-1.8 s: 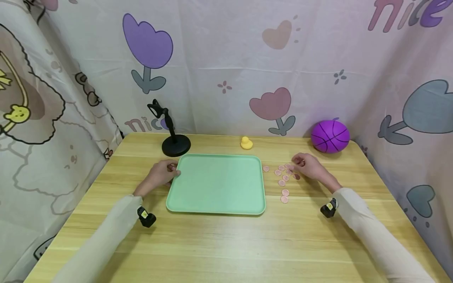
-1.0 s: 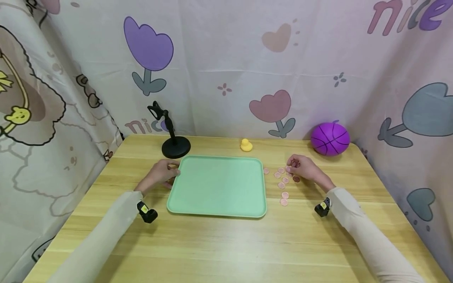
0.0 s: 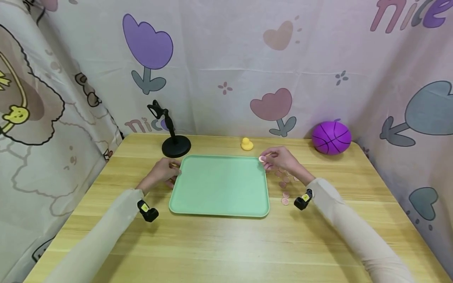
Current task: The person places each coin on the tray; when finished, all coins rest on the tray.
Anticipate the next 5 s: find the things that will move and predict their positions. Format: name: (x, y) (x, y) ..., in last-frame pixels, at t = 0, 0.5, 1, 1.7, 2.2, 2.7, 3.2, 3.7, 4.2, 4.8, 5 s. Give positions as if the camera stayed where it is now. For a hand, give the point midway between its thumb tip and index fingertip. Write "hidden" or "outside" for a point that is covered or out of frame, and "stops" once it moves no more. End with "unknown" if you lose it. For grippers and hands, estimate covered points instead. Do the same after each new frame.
pink coin: (262, 159) (241, 164) (215, 165) stops
pink coin: (268, 170) (268, 170) (268, 170) (268, 170) (268, 170) (268, 170) (268, 169) (267, 159) (249, 160) (221, 168) (215, 169)
right hand: (258, 159) (238, 165) (212, 167) (215, 160) (254, 150) (265, 169) (265, 171) (263, 160) (246, 161) (217, 169) (211, 170)

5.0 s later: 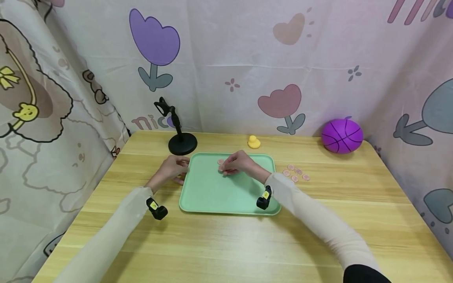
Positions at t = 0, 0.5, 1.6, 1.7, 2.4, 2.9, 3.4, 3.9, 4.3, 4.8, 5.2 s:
pink coin: (290, 167) (290, 167) (290, 167) (290, 167) (290, 167) (292, 168) (291, 168) (285, 158) (267, 158) (243, 167) (229, 175)
right hand: (218, 168) (216, 173) (237, 158) (247, 156) (285, 160) (288, 168) (288, 169) (283, 158) (265, 158) (241, 169) (226, 176)

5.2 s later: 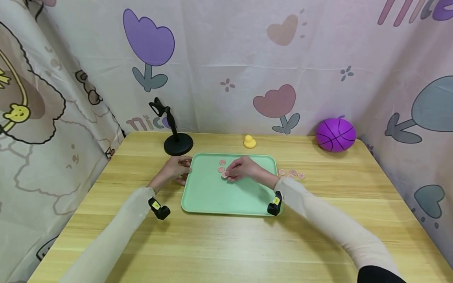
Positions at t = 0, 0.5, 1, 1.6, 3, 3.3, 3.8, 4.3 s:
pink coin: (293, 172) (293, 172) (293, 172) hidden (295, 173) (294, 173) (293, 163) (268, 164)
right hand: (222, 176) (220, 180) (220, 178) (244, 162) (291, 173) (292, 174) (289, 166) (265, 165)

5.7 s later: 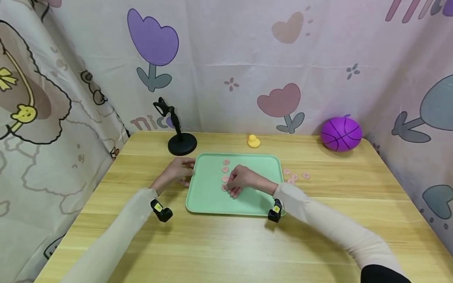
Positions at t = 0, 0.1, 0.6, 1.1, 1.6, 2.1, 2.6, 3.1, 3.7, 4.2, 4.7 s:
pink coin: (287, 171) (287, 171) (287, 171) (287, 171) (287, 171) (287, 172) (290, 173) (285, 167) (257, 172) (235, 189) (225, 197)
right hand: (222, 191) (222, 191) (230, 179) (261, 162) (281, 163) (283, 173) (287, 172) (283, 166) (253, 175) (232, 191) (223, 200)

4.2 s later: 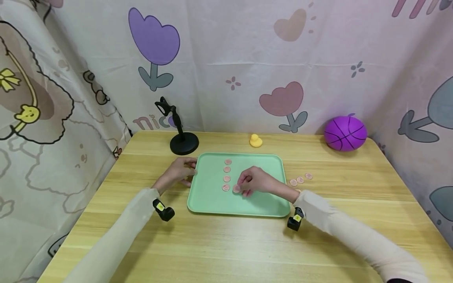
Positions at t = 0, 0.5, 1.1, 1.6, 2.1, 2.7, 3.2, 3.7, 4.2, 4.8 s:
pink coin: (236, 189) (226, 197) stops
pink coin: (309, 176) (309, 176) (309, 176) hidden hidden (309, 176) (290, 161) (260, 157) (245, 159) (238, 161)
right hand: (233, 191) (225, 200) (228, 195) (259, 172) (294, 171) (306, 177) (287, 163) (257, 159) (241, 159) (235, 163)

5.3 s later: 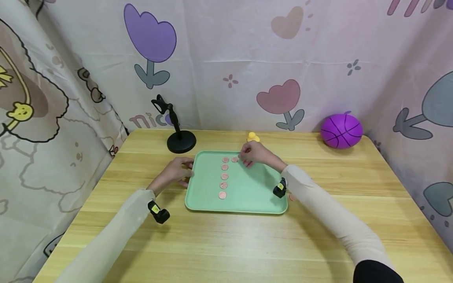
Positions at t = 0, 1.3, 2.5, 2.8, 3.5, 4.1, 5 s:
pink coin: hidden (297, 180) (285, 165) (269, 165) (246, 165) (236, 166) (234, 167)
right hand: (237, 158) (291, 177) (281, 166) (265, 166) (243, 166) (233, 167) (234, 167)

